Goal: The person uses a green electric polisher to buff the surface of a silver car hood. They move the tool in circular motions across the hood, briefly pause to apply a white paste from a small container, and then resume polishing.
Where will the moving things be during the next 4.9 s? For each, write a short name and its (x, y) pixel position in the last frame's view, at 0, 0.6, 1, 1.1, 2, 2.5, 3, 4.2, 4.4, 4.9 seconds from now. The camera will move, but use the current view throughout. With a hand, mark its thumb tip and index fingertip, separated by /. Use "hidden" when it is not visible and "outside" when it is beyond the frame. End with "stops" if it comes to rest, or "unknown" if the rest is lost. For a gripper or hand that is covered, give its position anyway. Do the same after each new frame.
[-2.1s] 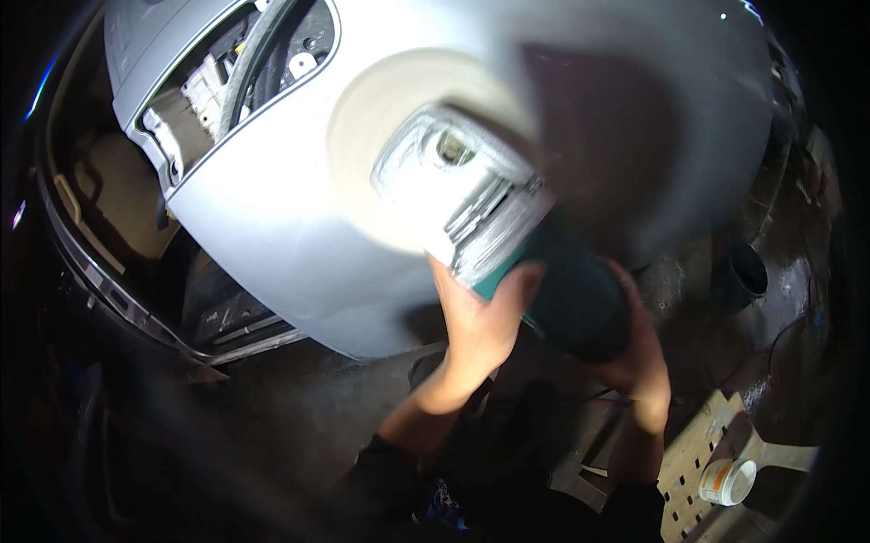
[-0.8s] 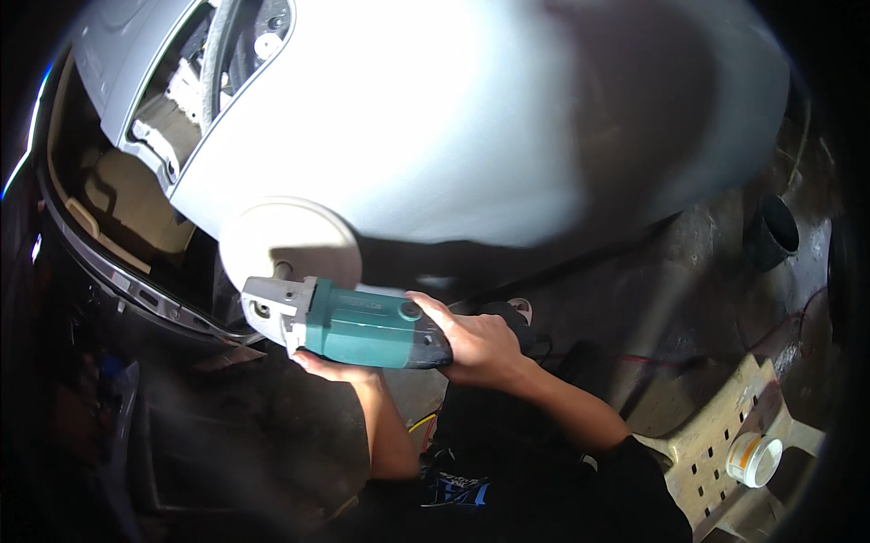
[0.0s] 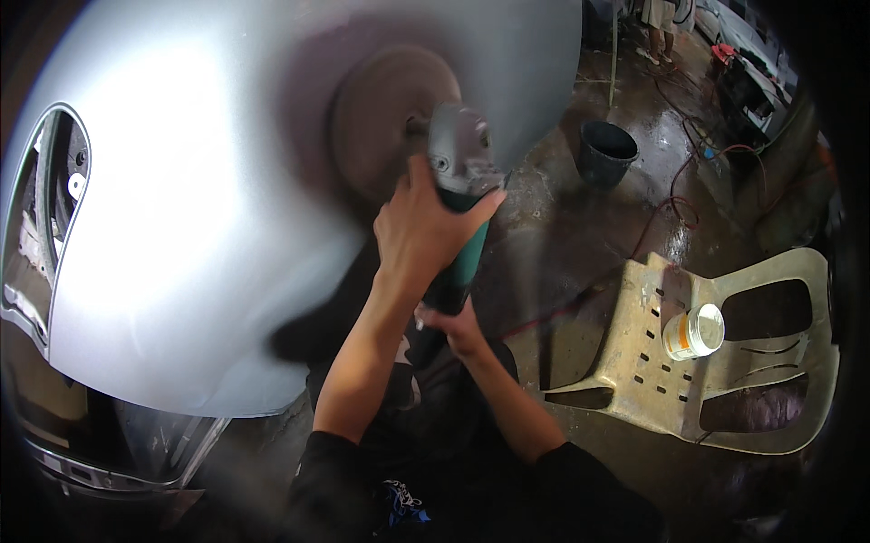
green electric polisher: (455, 197) (268, 320) (482, 135) (480, 140) (480, 214) (340, 302) (362, 294) (243, 431) (205, 371) (268, 437)
left hand: (489, 199)/(424, 171) (262, 340)/(247, 305) (522, 126)/(441, 112) (519, 133)/(437, 116) (511, 225)/(446, 202) (378, 313)/(321, 283) (403, 313)/(347, 285) (222, 482)/(201, 416) (153, 441)/(159, 339) (251, 495)/(232, 425)
right hand: (417, 319)/(423, 284) (366, 369)/(351, 284) (444, 261)/(456, 226) (436, 270)/(448, 235) (448, 323)/(453, 284) (388, 381)/(387, 314) (399, 380)/(401, 320) (339, 442)/(292, 377) (311, 436)/(293, 338) (371, 445)/(318, 389)

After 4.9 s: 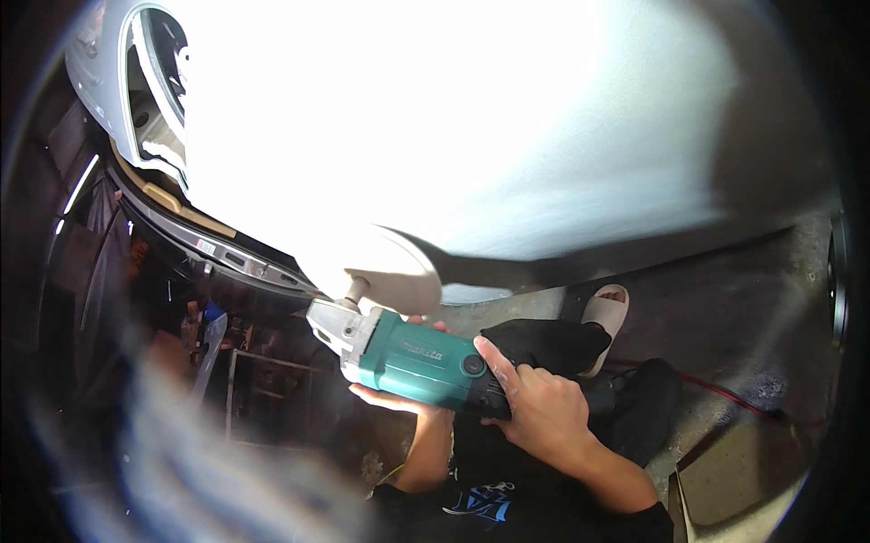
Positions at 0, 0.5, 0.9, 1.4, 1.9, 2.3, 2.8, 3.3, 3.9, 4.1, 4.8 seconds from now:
green electric polisher: (394, 353) (314, 311) (392, 353) (729, 176) (346, 260) (432, 302) hidden (792, 128) hidden hidden (757, 245)
left hand: (340, 390)/(370, 316) (232, 366)/(293, 250) (336, 393)/(367, 317) (785, 299)/(667, 54) (276, 314)/(324, 219) (365, 351)/(397, 258) (637, 367)/(632, 271) (558, 399)/(536, 350) (543, 398)/(517, 385) (535, 396)/(519, 394) (438, 483)/(424, 486)
right hand: (489, 424)/(481, 341) (444, 406)/(443, 323) (505, 403)/(478, 338) (585, 356)/(656, 303) (443, 372)/(480, 259) (521, 382)/(552, 284) (773, 310)/(787, 288) (661, 314)/(694, 279) (727, 282)/(760, 227) unknown

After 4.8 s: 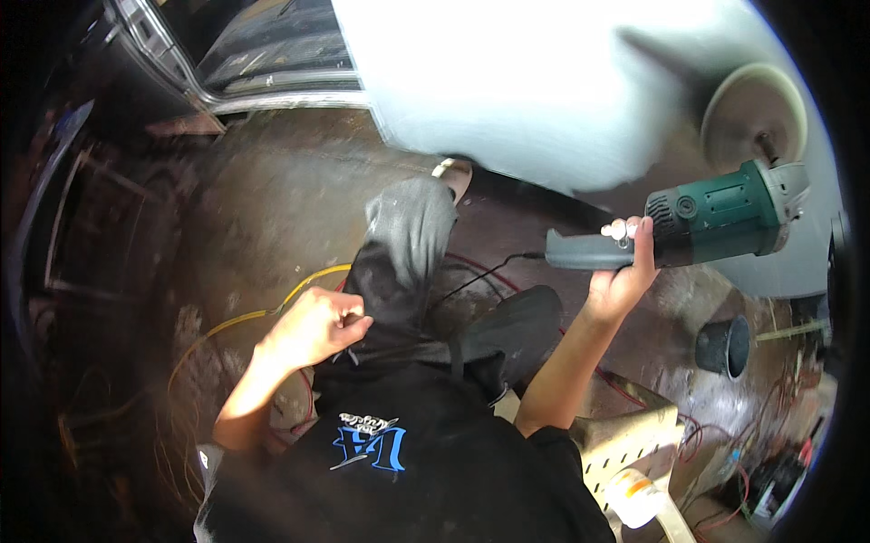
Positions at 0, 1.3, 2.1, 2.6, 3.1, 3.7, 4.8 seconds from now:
green electric polisher: (720, 214) (520, 175) (491, 117) (619, 146) (736, 117) (749, 133) (729, 92)
left hand: (365, 325)/(345, 327) (382, 218)/(387, 213) (418, 244)/(428, 239) (415, 239)/(425, 235) (416, 235)/(425, 229) (419, 236)/(428, 231) (425, 240)/(432, 236)
right hand: (642, 223)/(647, 222) (403, 189)/(427, 183) (374, 164)/(407, 172) (539, 199)/(529, 203) (677, 183)/(651, 198) (743, 191)/(688, 198) (681, 147)/(659, 161)

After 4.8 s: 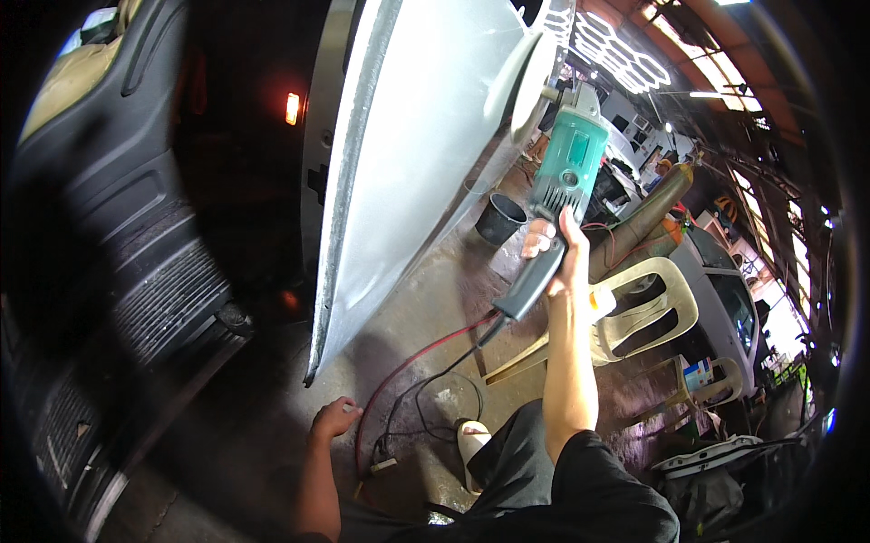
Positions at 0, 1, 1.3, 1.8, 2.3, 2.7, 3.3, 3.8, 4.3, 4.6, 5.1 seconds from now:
green electric polisher: (570, 163) (563, 189) (568, 171) (585, 129) (578, 142) (547, 191) (568, 163) (579, 141) (542, 205) (539, 216) (556, 202)
right hand: (568, 206)/(548, 214) (561, 250)/(543, 253) (567, 231)/(548, 234) (584, 179)/(572, 182) (573, 196)/(561, 199) (544, 240)/(535, 245) (575, 199)/(564, 212) (593, 173)/(571, 187) (546, 242)/(535, 259) (536, 267)/(527, 279) (553, 271)/(537, 283)

